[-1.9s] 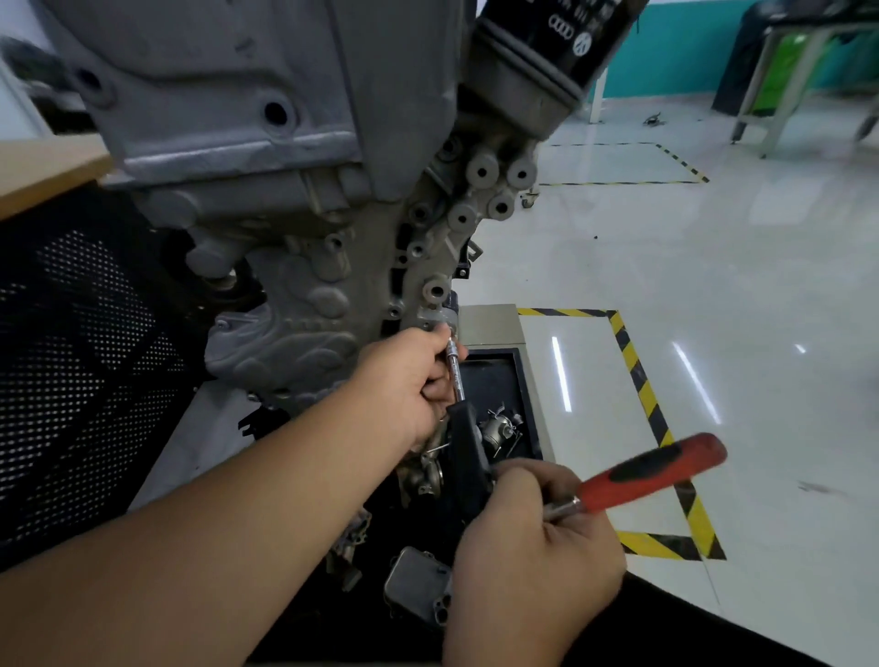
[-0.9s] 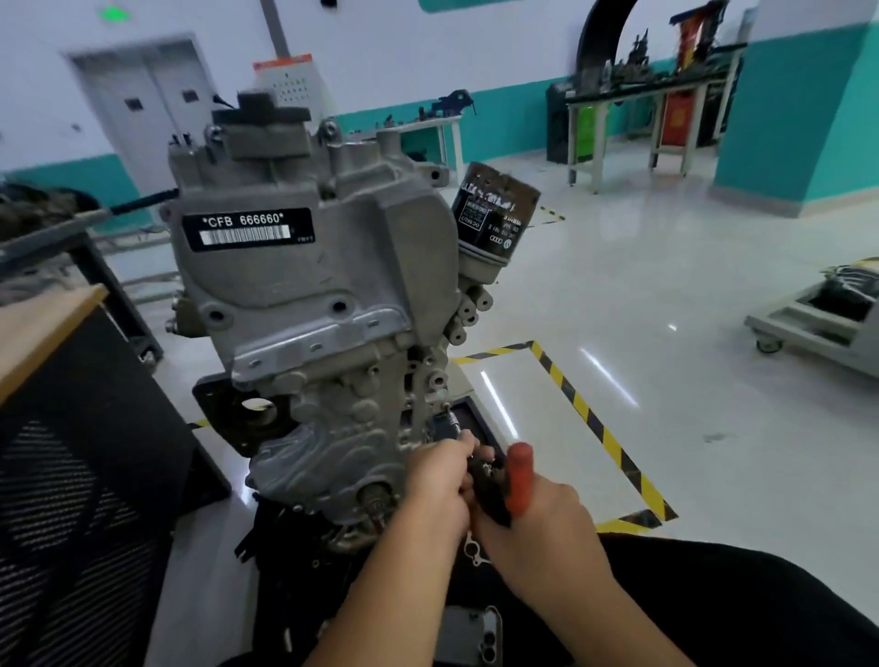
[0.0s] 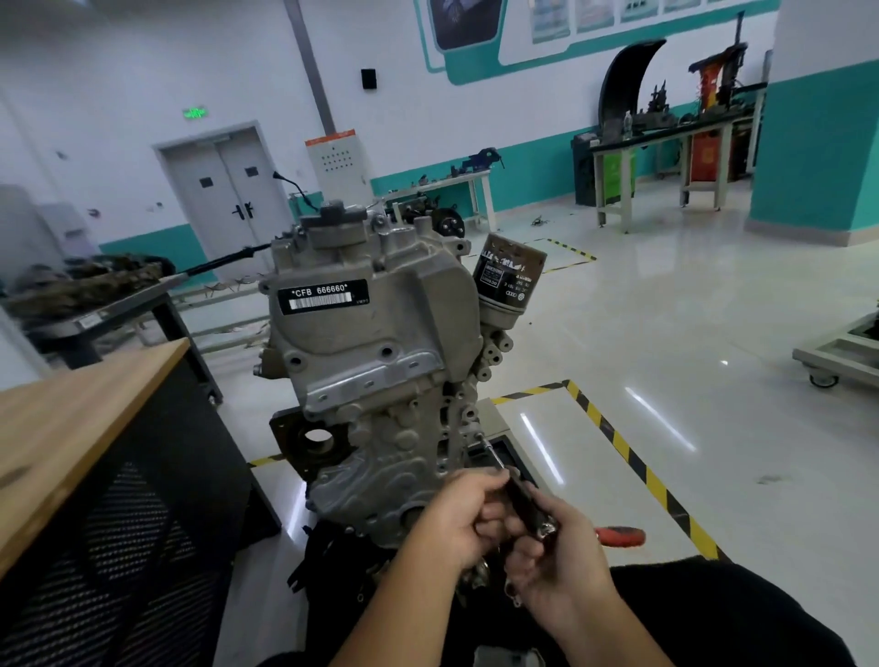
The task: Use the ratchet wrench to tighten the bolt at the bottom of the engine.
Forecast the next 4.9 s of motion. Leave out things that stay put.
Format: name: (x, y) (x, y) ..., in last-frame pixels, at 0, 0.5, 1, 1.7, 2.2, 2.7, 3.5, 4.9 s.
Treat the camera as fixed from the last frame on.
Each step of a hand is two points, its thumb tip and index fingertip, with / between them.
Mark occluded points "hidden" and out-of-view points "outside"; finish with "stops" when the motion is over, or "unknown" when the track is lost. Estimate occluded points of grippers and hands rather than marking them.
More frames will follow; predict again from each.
red-handled ratchet wrench with extension: (545, 528) (554, 525) (586, 510) (575, 516) (544, 537) (584, 528) (586, 525) (585, 515)
left hand: (505, 478)/(515, 481) (511, 489)/(517, 499) (510, 488)/(514, 499) (517, 480)/(522, 493) (512, 475)/(515, 493) (511, 479)/(518, 491) (508, 479)/(513, 488) (513, 492)/(522, 526)
right hand: (520, 494)/(503, 496) (522, 492)/(518, 506) (506, 495)/(519, 516) (506, 516)/(522, 525) (525, 494)/(504, 508) (510, 496)/(499, 509) (508, 499)/(502, 522) (545, 512)/(539, 530)

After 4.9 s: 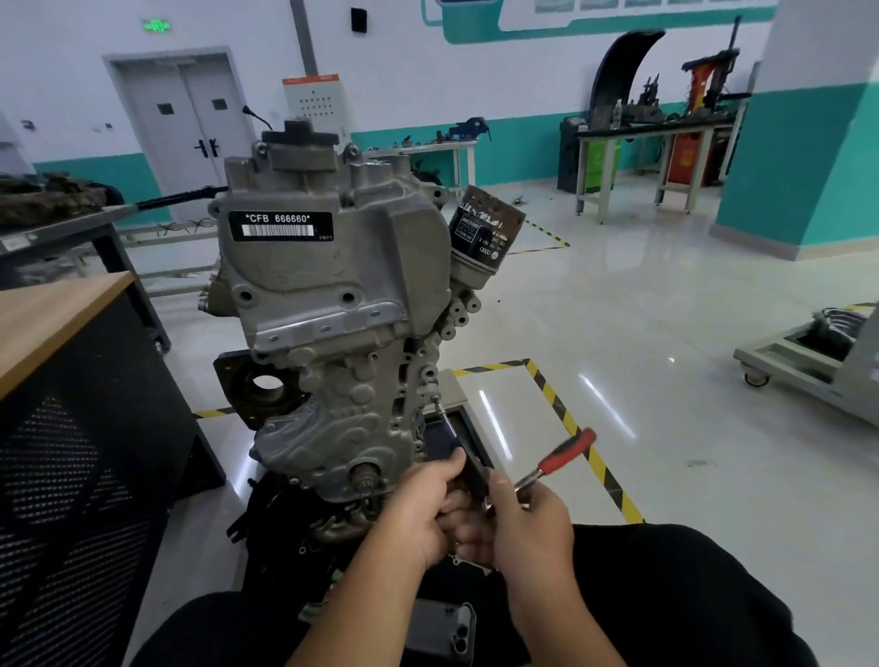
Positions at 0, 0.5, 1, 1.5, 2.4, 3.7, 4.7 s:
red-handled ratchet wrench with extension: (532, 477) (527, 484) (512, 505) (530, 477) (537, 474) (541, 486) (526, 467)
left hand: (464, 452)/(470, 485) (470, 458)/(481, 479) (462, 464)/(469, 484) (493, 475)/(488, 495) (493, 459)/(483, 478) (481, 459)/(485, 480) (484, 462)/(489, 478)
right hand: (494, 472)/(486, 488) (492, 480)/(495, 495) (476, 512)/(478, 499) (497, 496)/(508, 487) (502, 475)/(496, 486) (506, 476)/(492, 497) (496, 483)/(503, 489)

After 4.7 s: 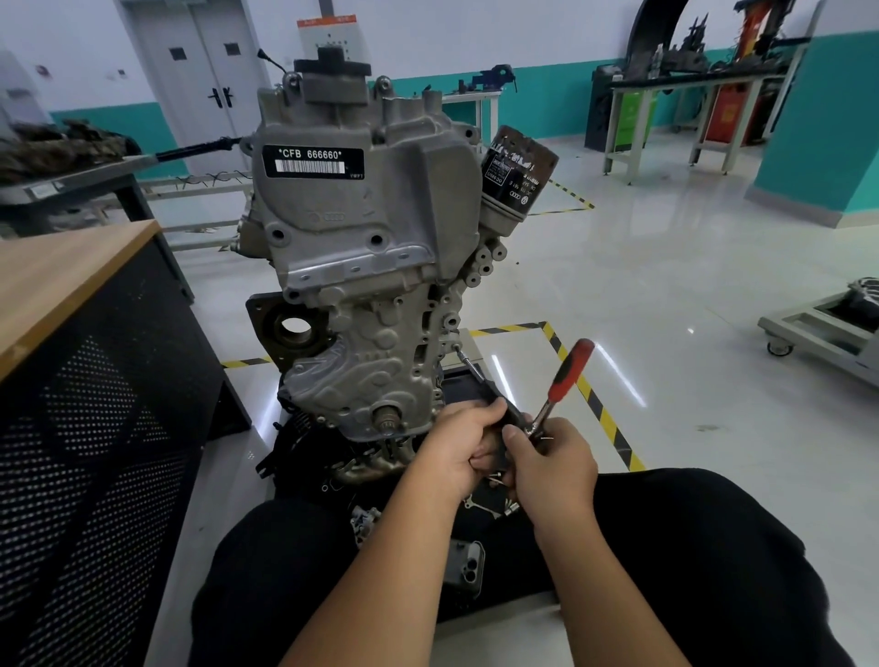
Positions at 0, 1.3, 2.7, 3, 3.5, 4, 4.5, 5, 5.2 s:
red-handled ratchet wrench with extension: (544, 411) (550, 412) (540, 411) (531, 413) (528, 433) (561, 419) (532, 412) (562, 416) (560, 421)
right hand: (514, 425)/(520, 431) (512, 415)/(507, 448) (507, 417)/(505, 420) (505, 424)/(505, 415) (530, 410)/(503, 420) (514, 415)/(507, 422) (508, 422)/(514, 427) (522, 409)/(509, 434) (512, 422)/(512, 427)

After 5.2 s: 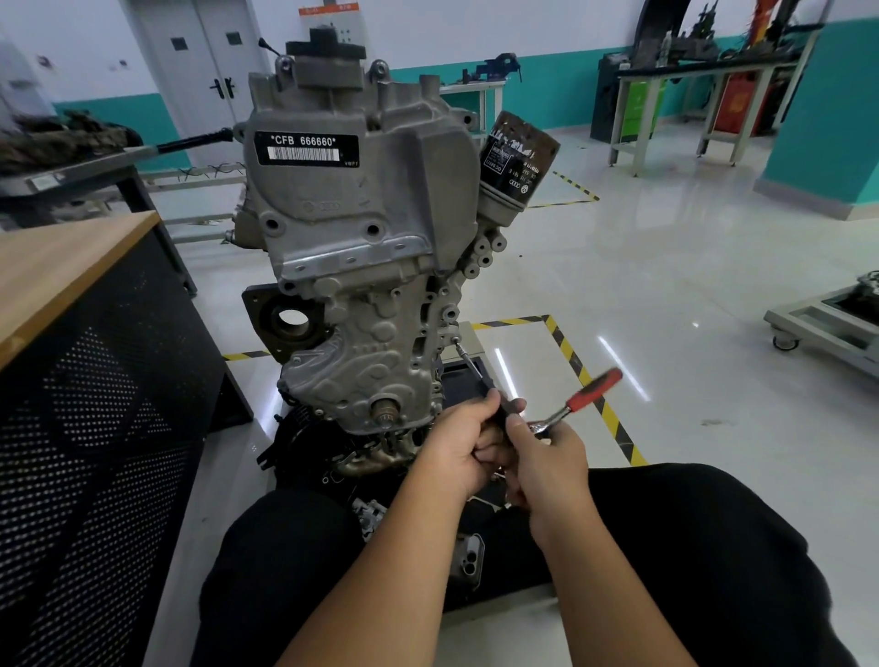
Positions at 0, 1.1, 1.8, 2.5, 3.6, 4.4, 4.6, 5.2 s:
red-handled ratchet wrench with extension: (559, 415) (526, 424) (550, 394) (545, 405) (542, 393) (562, 416) (536, 403) (526, 424)
left hand: (499, 394)/(513, 404) (497, 385)/(512, 400) (501, 377)/(518, 404) (505, 387)/(516, 409) (505, 386)/(516, 401) (500, 382)/(516, 403) (496, 390)/(517, 405) (502, 389)/(509, 400)
right hand: (511, 415)/(510, 421) (525, 400)/(500, 422) (514, 399)/(516, 429) (506, 411)/(511, 437) (509, 403)/(513, 431) (524, 397)/(511, 417) (512, 405)/(524, 414) (528, 402)/(508, 411)

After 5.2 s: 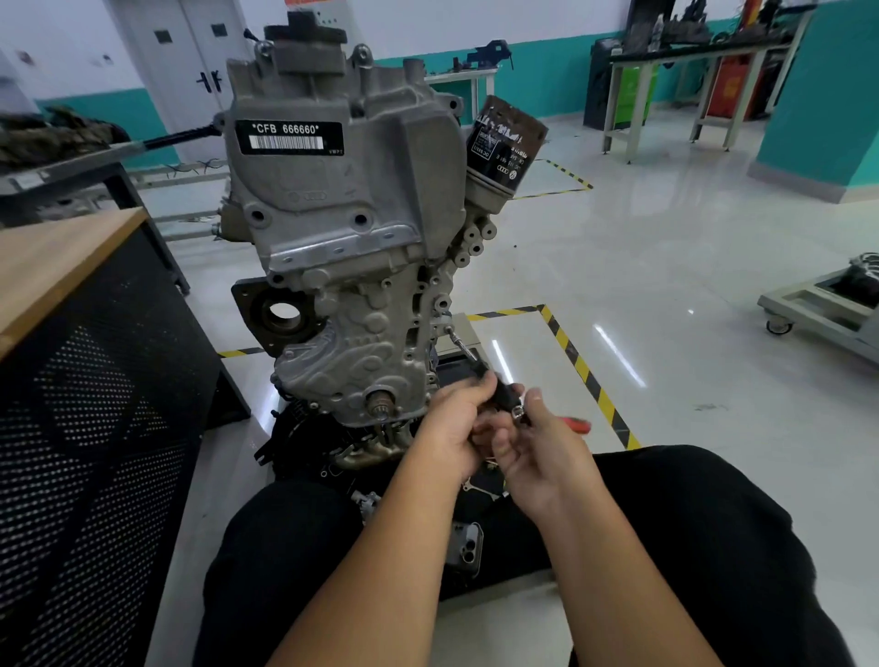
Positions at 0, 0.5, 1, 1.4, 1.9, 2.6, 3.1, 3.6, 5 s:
red-handled ratchet wrench with extension: (519, 411) (542, 380) (542, 386) (555, 388) (553, 404) (520, 412) (521, 399) (551, 412) (551, 395)
right hand: (521, 389)/(501, 399) (510, 393)/(516, 408) (505, 393)/(500, 413) (520, 382)/(506, 404) (513, 392)/(504, 410) (514, 388)/(502, 397) (504, 397)/(512, 396) (521, 388)/(503, 405) (512, 383)/(494, 406)

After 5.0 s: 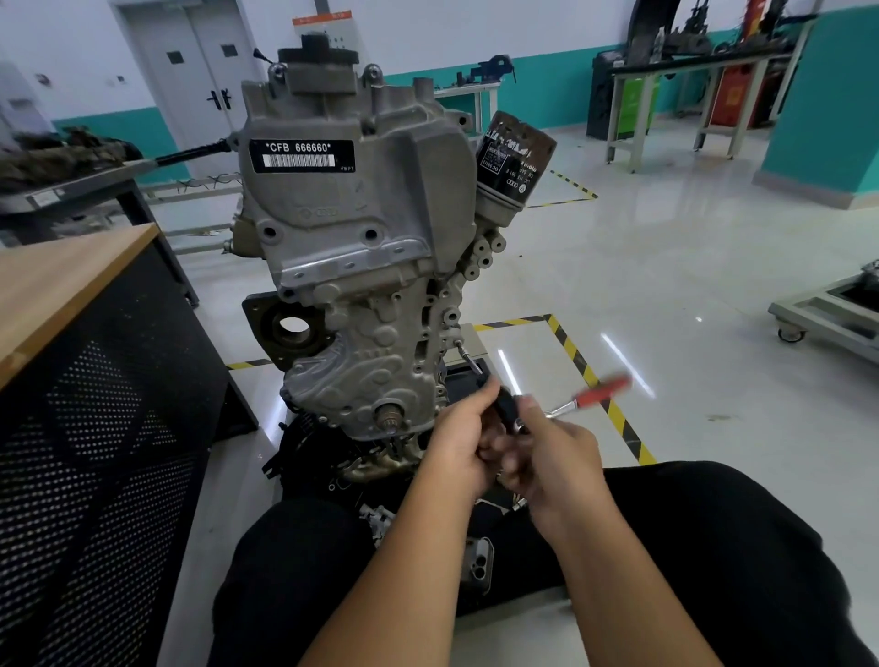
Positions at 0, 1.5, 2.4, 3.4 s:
red-handled ratchet wrench with extension: (563, 408) (543, 404) (525, 426) (542, 409)
right hand: (524, 397)/(505, 420) (511, 419)/(525, 424) (523, 405)/(505, 418) (505, 415)/(519, 436)

